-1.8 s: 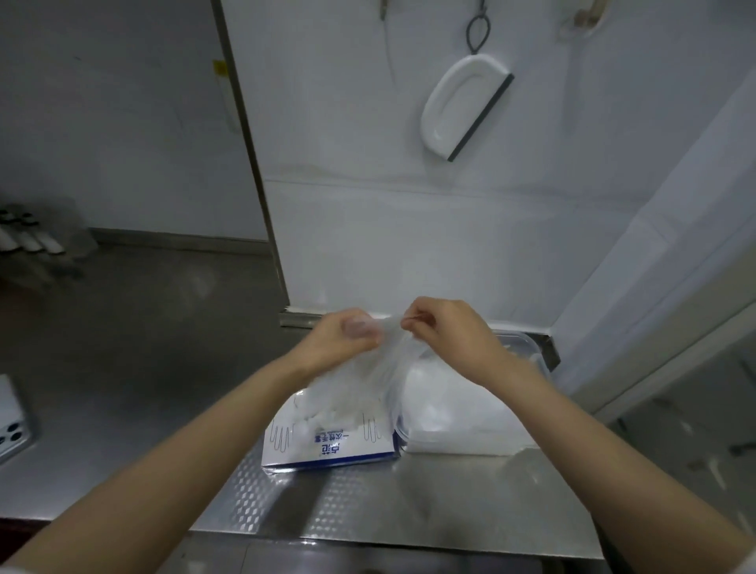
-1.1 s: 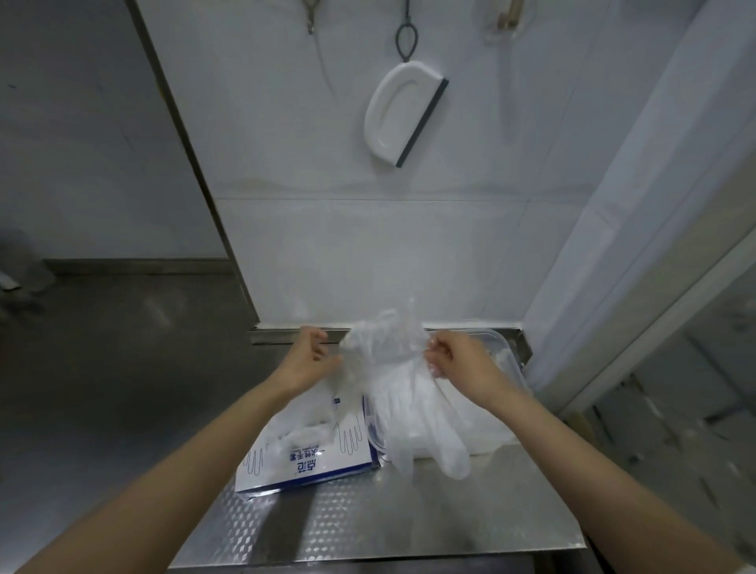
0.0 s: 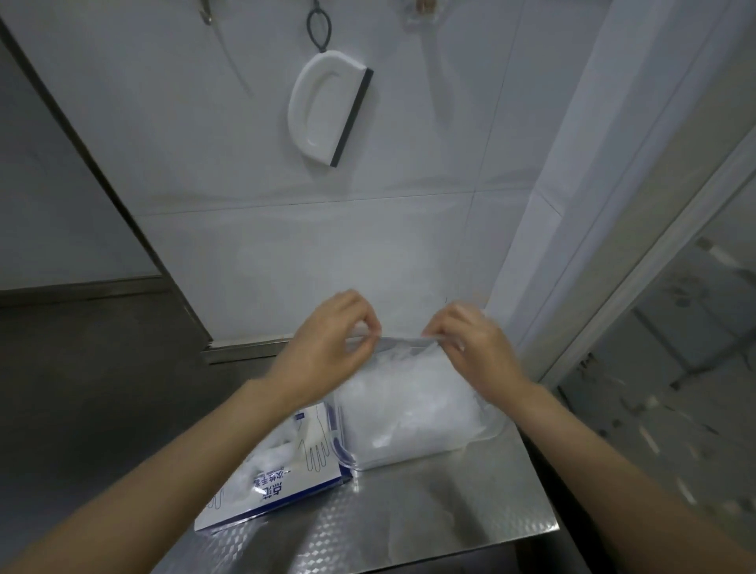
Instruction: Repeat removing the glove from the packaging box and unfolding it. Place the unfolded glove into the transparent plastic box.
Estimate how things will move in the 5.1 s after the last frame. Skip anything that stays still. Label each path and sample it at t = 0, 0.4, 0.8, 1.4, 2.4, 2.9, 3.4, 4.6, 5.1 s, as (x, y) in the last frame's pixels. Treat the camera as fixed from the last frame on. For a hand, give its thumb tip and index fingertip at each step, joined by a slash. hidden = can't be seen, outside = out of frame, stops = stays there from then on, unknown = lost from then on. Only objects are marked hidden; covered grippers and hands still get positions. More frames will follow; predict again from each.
clear disposable glove: (404, 361) (395, 379) (403, 393) (405, 404) hidden hidden hidden hidden hidden
clear disposable glove: hidden hidden hidden hidden hidden (273, 428) (288, 396) (356, 420) (372, 390)
left hand: (378, 328)/(377, 332) (378, 408)/(381, 410) (388, 386)/(391, 369) (375, 443)/(391, 385) (258, 443)/(258, 411) (268, 471)/(259, 431) (262, 455)/(260, 421) (308, 385)/(297, 330) (337, 331)/(343, 344)
right hand: (432, 327)/(429, 334) (427, 397)/(412, 394) (412, 373)/(401, 366) (424, 423)/(405, 378) (286, 447)/(271, 406) (284, 403)/(282, 405) (320, 322)/(314, 336) (341, 350)/(350, 362) (385, 361)/(383, 348)

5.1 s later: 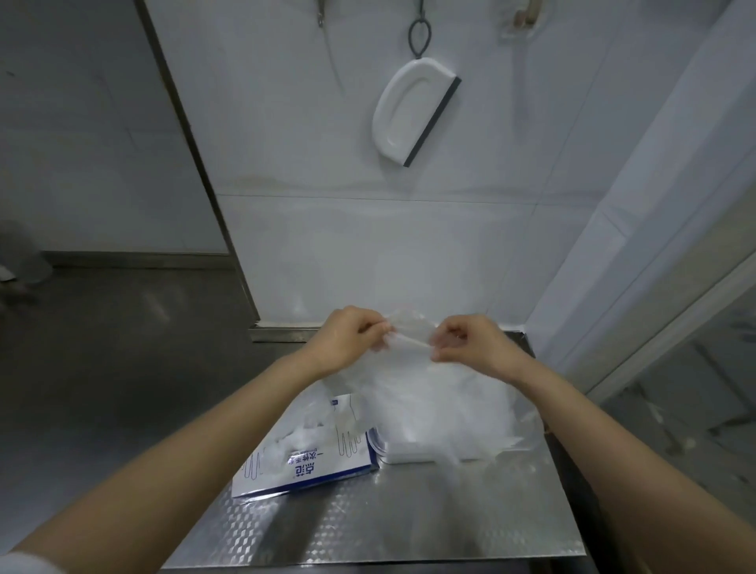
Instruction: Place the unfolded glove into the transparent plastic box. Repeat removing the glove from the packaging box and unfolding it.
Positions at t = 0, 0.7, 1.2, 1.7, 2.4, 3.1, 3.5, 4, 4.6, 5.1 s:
white and blue glove box: (304, 446) (304, 446) (304, 446) (304, 446) (304, 446) (295, 473) (287, 474) (300, 471) (300, 471) (309, 453)
clear disposable glove: (416, 385) (441, 372) (442, 392) (437, 403) hidden hidden hidden hidden hidden hidden
left hand: (388, 323)/(391, 336) (407, 392)/(412, 391) (414, 382)/(429, 369) (394, 432)/(416, 392) (359, 386)/(374, 358) (291, 428)/(281, 438) (283, 435)/(275, 437) (300, 482)/(297, 424) (300, 479)/(294, 422) (302, 467)/(300, 410)
right hand: (431, 358)/(431, 345) (466, 396)/(437, 393) (447, 381)/(437, 366) (462, 428)/(446, 388) (392, 392)/(380, 372) (313, 434)/(312, 409) (303, 432)/(307, 414) (310, 439)/(309, 436) (308, 432)/(306, 416) (343, 388)/(336, 388)

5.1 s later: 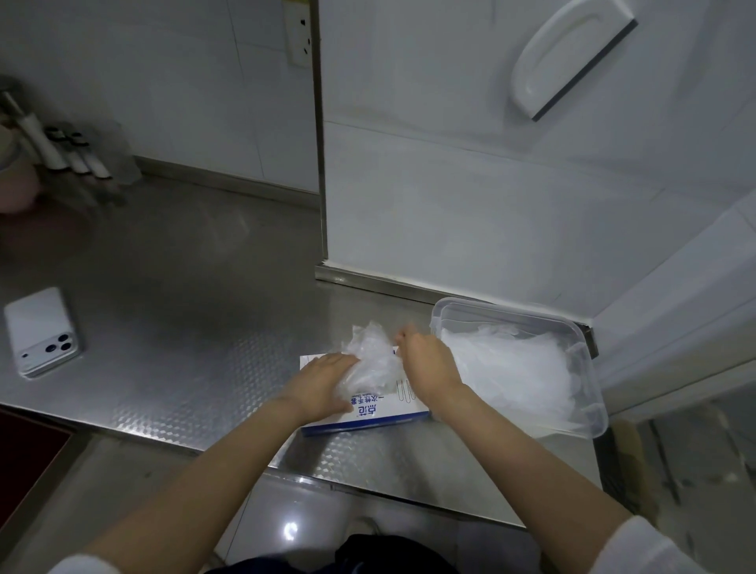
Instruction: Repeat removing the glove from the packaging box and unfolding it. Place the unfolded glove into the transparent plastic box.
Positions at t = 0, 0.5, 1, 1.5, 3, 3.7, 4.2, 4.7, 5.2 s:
white and blue glove box: (363, 391) (359, 390) (364, 390) (364, 389) (364, 389) (366, 387) (365, 387) (368, 376) (367, 380)
left hand: (355, 402)/(358, 350) (355, 402)/(356, 349) (355, 402)/(357, 351) (384, 367)/(382, 351) (380, 361)/(374, 354) (368, 378)/(362, 361) (369, 375)/(358, 372) (368, 377)/(365, 347) (362, 380)/(364, 353)
right hand: (408, 338)/(399, 338) (378, 369)/(373, 366) (409, 335)/(408, 341) (388, 354)/(387, 359) (389, 341)/(385, 350) (400, 328)/(395, 340) (404, 319)/(406, 319) (403, 335)/(405, 338) (405, 336)/(405, 345)

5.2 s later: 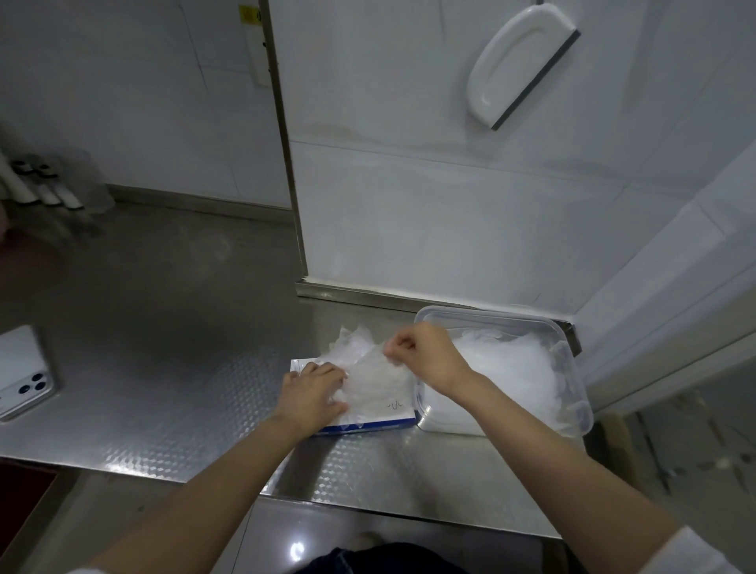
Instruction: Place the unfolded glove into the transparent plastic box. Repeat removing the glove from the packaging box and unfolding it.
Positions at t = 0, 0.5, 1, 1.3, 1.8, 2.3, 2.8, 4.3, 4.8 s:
clear disposable glove: (376, 374) (408, 330) (413, 344) (422, 331) (439, 334) (464, 368) (537, 291) (476, 383) hidden
left hand: (348, 396)/(349, 368) (346, 402)/(347, 373) (440, 335)/(440, 305) (434, 305)/(431, 306) (381, 309)/(373, 304) (470, 310)/(471, 306) (496, 304)/(500, 305) (437, 404)/(467, 362) (407, 310)/(417, 311)
right hand: (386, 348)/(387, 358) (451, 260)/(445, 268) (419, 290)/(417, 299) (445, 307)/(432, 307) (479, 307)/(489, 312) (496, 355)/(494, 336) (572, 313)/(557, 303) (494, 401)/(483, 362) (430, 348)/(427, 336)

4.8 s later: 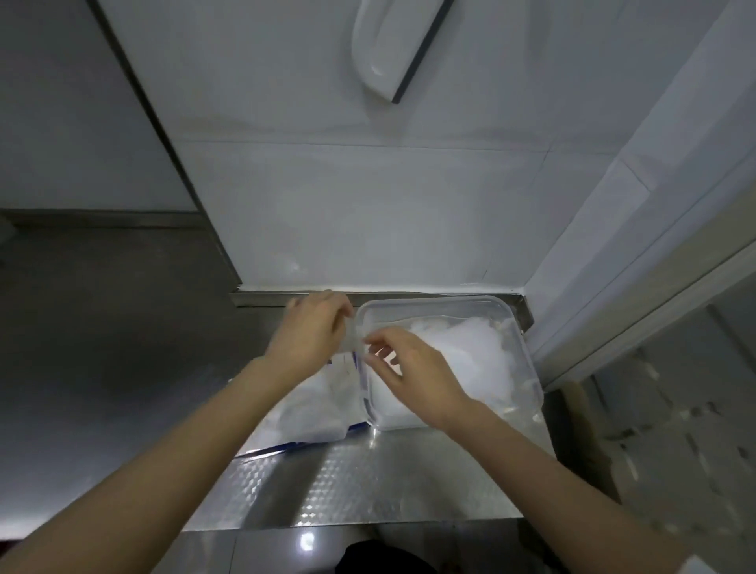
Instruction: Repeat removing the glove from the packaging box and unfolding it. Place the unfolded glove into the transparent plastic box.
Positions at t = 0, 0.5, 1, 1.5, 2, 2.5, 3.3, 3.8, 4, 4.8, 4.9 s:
clear disposable glove: hidden (305, 402) (345, 335) (384, 346) (357, 348) (379, 380) (392, 362) (412, 351) (420, 356) (429, 370) (427, 371)
left hand: (339, 313)/(351, 311) (281, 430)/(295, 373) (293, 427)/(300, 379) (365, 341)/(354, 341) (334, 328)/(343, 333) (371, 354)/(335, 283) (364, 346)/(362, 339) (384, 340)/(373, 326) (375, 325)/(376, 349) (408, 370)/(418, 352) (399, 376)/(413, 353)
right hand: (363, 353)/(361, 338) (337, 380)/(324, 384) (385, 297)/(380, 303) (382, 291)/(382, 286) (377, 343)/(378, 351) (389, 365)/(388, 355) (421, 334)/(421, 344) (439, 318)/(448, 334) (445, 319)/(467, 329) (443, 363)/(420, 348) (440, 368)/(422, 334)

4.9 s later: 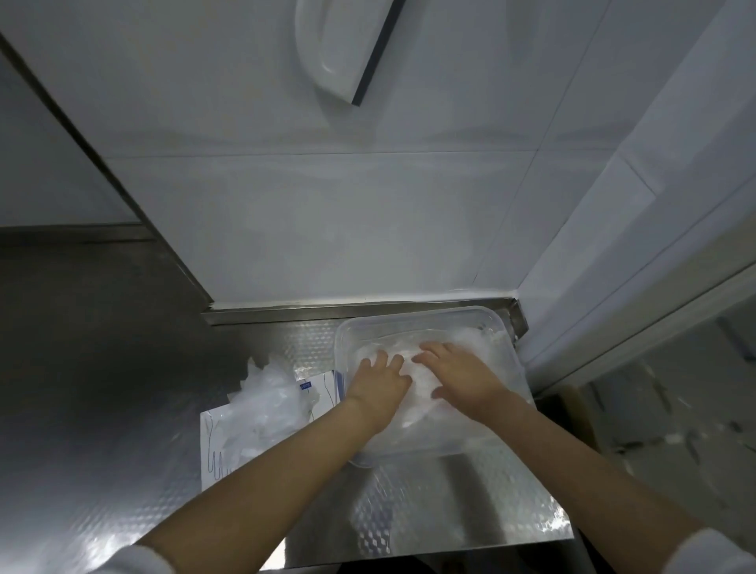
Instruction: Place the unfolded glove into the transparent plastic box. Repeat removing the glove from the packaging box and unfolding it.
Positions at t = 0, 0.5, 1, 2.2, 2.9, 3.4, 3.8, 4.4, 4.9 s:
white and blue glove box: (267, 430) (267, 430) (267, 430) (265, 443) (270, 447) (281, 463) (283, 467) (279, 472) (279, 472)
clear disposable glove: hidden hidden hidden (267, 403) (264, 408) (276, 419) (272, 421) (265, 431) (260, 434)
left hand: (386, 396)/(401, 369) (369, 408)/(400, 375) (289, 368)/(310, 349) (262, 440)/(264, 419) (266, 442)/(269, 427) (282, 452)/(277, 432) (262, 441)/(256, 453) (264, 460)/(261, 427) (248, 434)/(247, 444)
right hand: (429, 385)/(409, 349) (441, 403)/(424, 361) (340, 384)/(326, 363) (283, 401)/(281, 397) (282, 425)/(278, 424) (301, 404)/(298, 405) (272, 465)/(269, 435) (273, 435)/(281, 434) (266, 425)/(268, 399)

